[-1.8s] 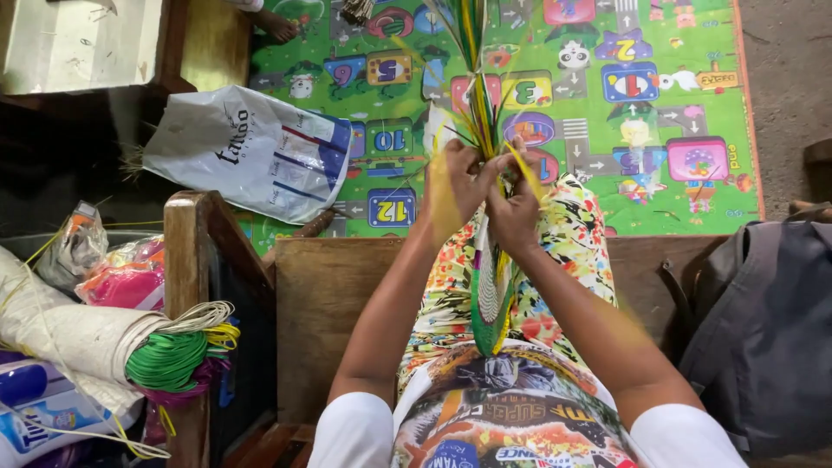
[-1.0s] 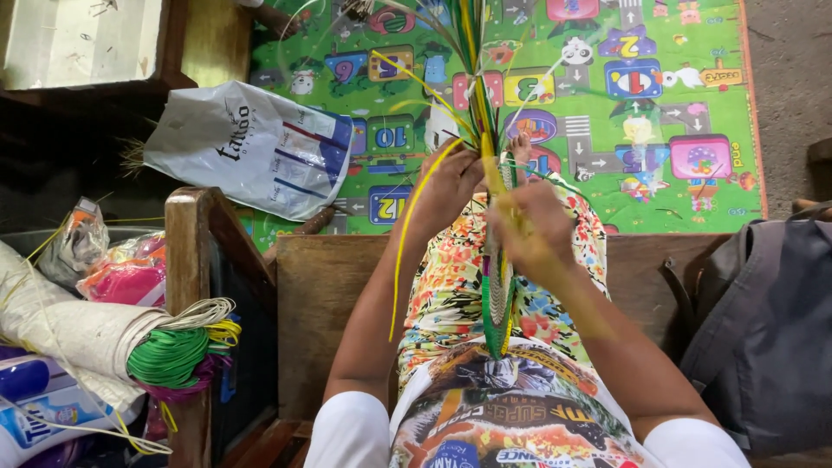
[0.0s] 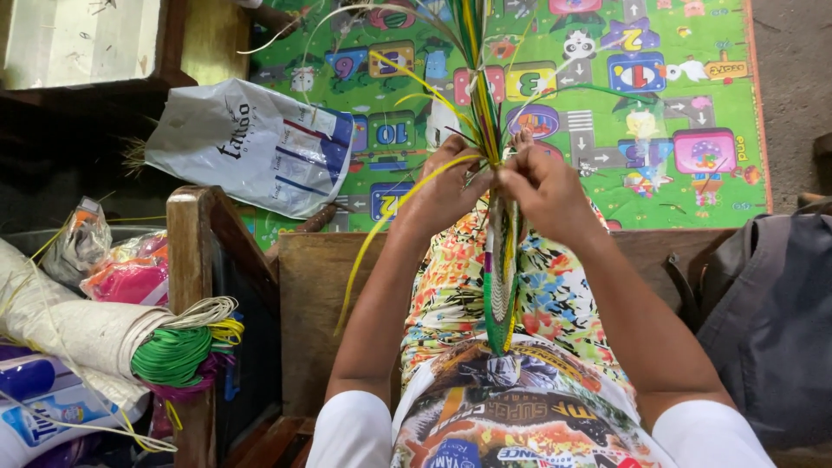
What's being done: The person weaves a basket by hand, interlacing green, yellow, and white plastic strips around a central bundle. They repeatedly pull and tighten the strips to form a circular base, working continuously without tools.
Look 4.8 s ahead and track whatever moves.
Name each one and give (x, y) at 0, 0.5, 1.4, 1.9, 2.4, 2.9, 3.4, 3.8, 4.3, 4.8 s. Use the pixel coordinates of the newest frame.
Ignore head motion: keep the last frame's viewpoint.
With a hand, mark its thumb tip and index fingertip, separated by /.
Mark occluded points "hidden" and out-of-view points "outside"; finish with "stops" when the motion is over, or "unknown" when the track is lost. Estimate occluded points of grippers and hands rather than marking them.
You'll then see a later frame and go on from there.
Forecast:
green, yellow and white woven piece with strip bundle: (501, 238) (498, 233) (495, 233) (493, 236) (495, 237) (507, 236) (524, 256) (522, 254) (496, 232) (506, 232)
left hand: (497, 178)/(482, 168) (490, 159)/(474, 180) (491, 162)/(472, 164) (483, 151)/(472, 165) (483, 148)/(473, 169) (512, 162)/(491, 174) (528, 182)/(503, 198) (526, 175)/(509, 178) (491, 139)/(473, 153) (487, 149)/(490, 153)
right hand: (503, 177)/(504, 178) (570, 144)/(549, 164) (499, 157)/(508, 177) (498, 184)/(491, 144) (478, 201)/(512, 151) (491, 272)/(488, 276) (657, 164)/(608, 176) (505, 207)/(517, 163) (479, 152)/(505, 138) (485, 121)/(486, 117)

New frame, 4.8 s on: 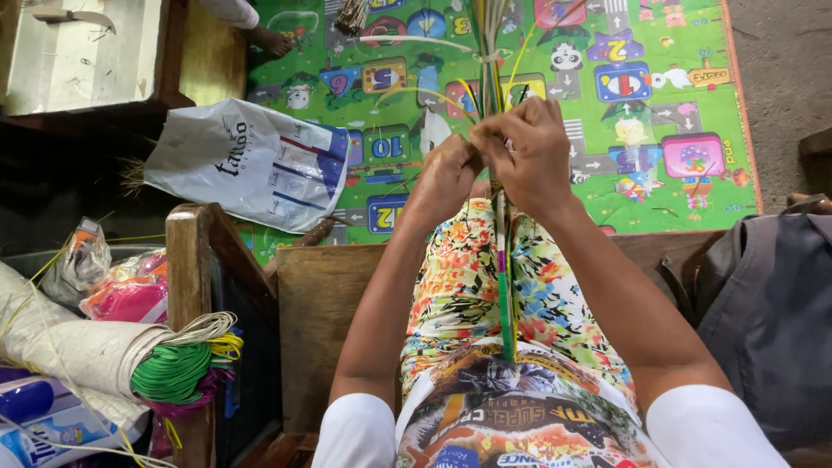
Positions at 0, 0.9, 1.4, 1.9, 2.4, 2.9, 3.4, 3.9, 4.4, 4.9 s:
green, yellow and white woven piece with strip bundle: (502, 241) (499, 245) (491, 242) (488, 242) (487, 240) (477, 234) (492, 241) (498, 246) stops
left hand: (480, 160)/(483, 164) (477, 167)/(469, 174) (469, 146)/(447, 175) (472, 154)/(458, 164) (467, 151)/(454, 165) (449, 143)/(434, 167) (484, 154)/(473, 169) (489, 159)/(468, 180) (481, 150)/(470, 172) (489, 164)/(472, 178)
right hand: (477, 134)/(478, 129) (485, 170)/(486, 178) (492, 113)/(491, 105) (490, 158)/(497, 171) (589, 55)/(572, 58) (454, 207)/(476, 176) (473, 206)/(503, 181) (544, 102)/(534, 99) (452, 215)/(457, 219) (497, 189)/(510, 191)

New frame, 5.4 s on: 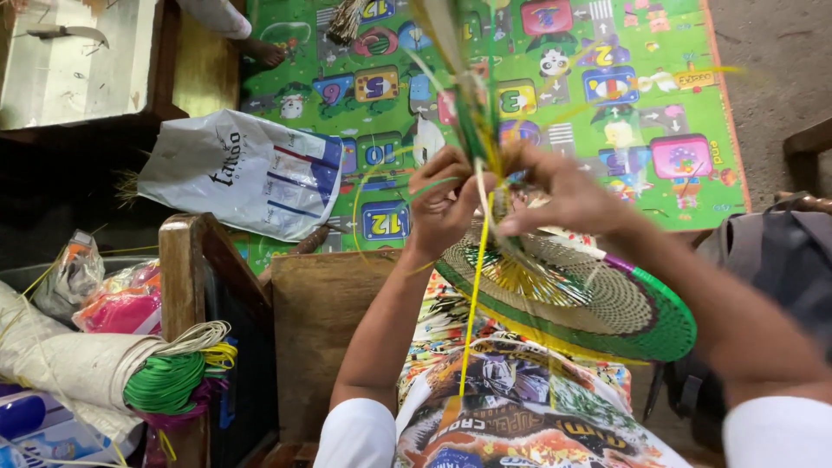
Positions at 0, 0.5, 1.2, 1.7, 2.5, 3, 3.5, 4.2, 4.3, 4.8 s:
green, yellow and white woven piece with strip bundle: (511, 256) (496, 247) (501, 246) (506, 250) (496, 246) (488, 243) (486, 243) (487, 244) (487, 246) (477, 234)
left hand: (498, 172)/(488, 191) (481, 154)/(475, 164) (500, 167)/(504, 168) (508, 167)/(514, 177) (501, 173)/(489, 172) (491, 152)/(472, 178) (486, 165)/(471, 161) (478, 164)/(478, 173) (481, 160)/(474, 177) (467, 154)/(452, 170)
right hand: (498, 229)/(485, 175) (465, 179)/(468, 175) (553, 183)/(565, 160) (504, 142)/(500, 147) (514, 174)/(515, 198) (536, 173)/(544, 173) (507, 183)/(501, 179) (468, 162)/(481, 94) (469, 160)/(476, 82) (537, 101)/(527, 78)

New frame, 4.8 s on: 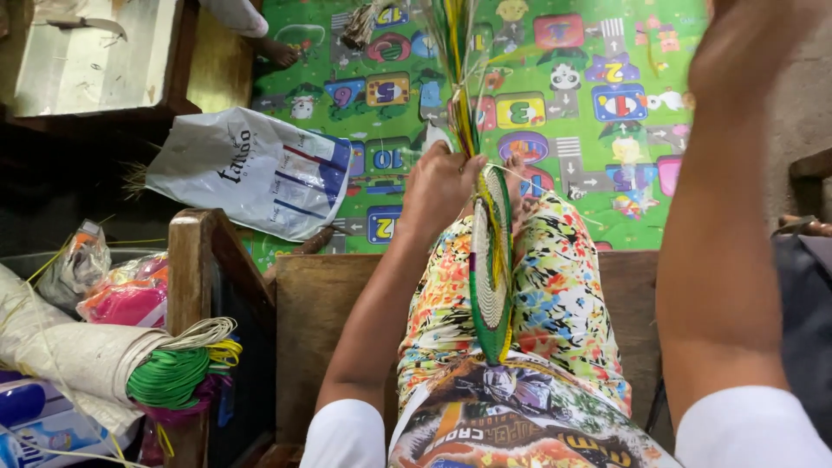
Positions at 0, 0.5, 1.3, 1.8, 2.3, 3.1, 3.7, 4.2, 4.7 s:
green, yellow and white woven piece with strip bundle: (490, 241) (487, 248) (483, 231) (505, 254) (510, 260) (509, 264) (501, 273) (493, 288) (490, 290)
left hand: (487, 160)/(469, 176) (471, 154)/(443, 180) (451, 149)/(448, 167) (506, 170)/(500, 178) (498, 173)/(498, 192) (521, 190)/(493, 195) (504, 187)/(479, 200) (486, 219)/(468, 230) (475, 220)/(470, 235)
right hand: (555, 111)/(546, 89) (461, 200)/(461, 170) (457, 184)/(482, 165) (492, 204)/(516, 186) (506, 164)/(511, 156) (582, 147)/(587, 136) (507, 293)/(506, 304) (492, 239)/(494, 234) (685, 130)/(641, 186)

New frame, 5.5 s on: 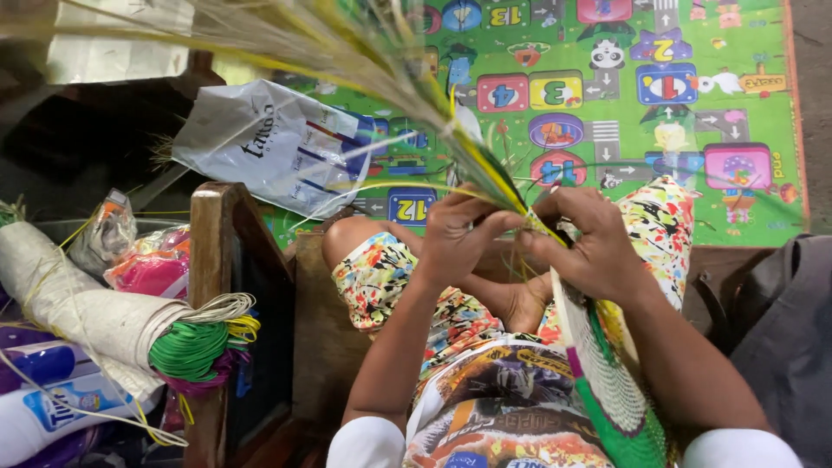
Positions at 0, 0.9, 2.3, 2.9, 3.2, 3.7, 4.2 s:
green, yellow and white woven piece with strip bundle: (576, 277) (559, 285) (551, 294) stops
left hand: (520, 218)/(510, 214) (506, 208)/(492, 239) (507, 222)/(490, 253) (503, 222)/(484, 254) stops
right hand: (521, 239)/(534, 221) (523, 239)/(518, 209) (517, 250)/(513, 223) (521, 256)/(517, 229) (522, 258)/(518, 229) stops

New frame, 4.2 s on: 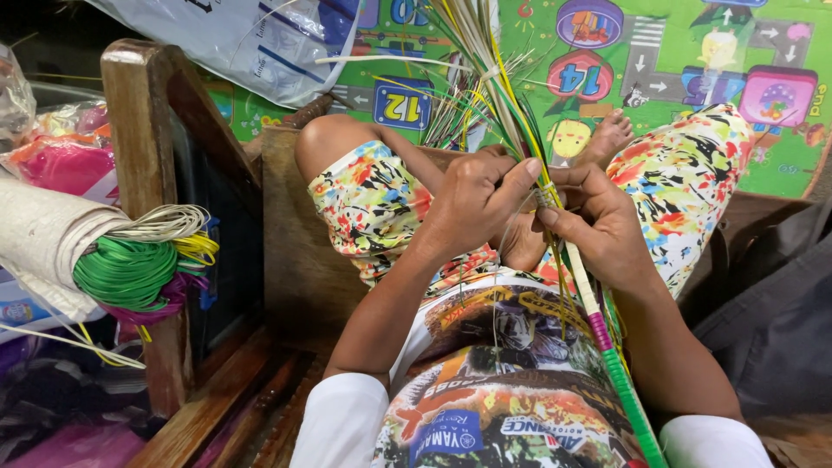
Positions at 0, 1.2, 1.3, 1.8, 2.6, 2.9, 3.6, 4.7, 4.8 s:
green, yellow and white woven piece with strip bundle: (575, 266) (563, 253) (563, 256) (564, 255) (564, 258) (568, 250) (529, 131) (553, 183) (555, 185)
left hand: (536, 167)/(498, 205) (512, 156)/(499, 197) (508, 152)/(485, 193) (530, 165)/(477, 194) (529, 160)/(487, 191) (535, 164)/(501, 188) outside/(535, 18) (579, 70)/(571, 77) (587, 70)/(578, 78)
right hand: (541, 216)/(544, 176) (513, 68)/(523, 64) (532, 148)/(542, 156) (544, 187)/(548, 197) (807, 153)/(690, 152) (561, 206)/(537, 196) (519, 58)/(566, 55) (578, 105)/(597, 95) (590, 105)/(607, 107)

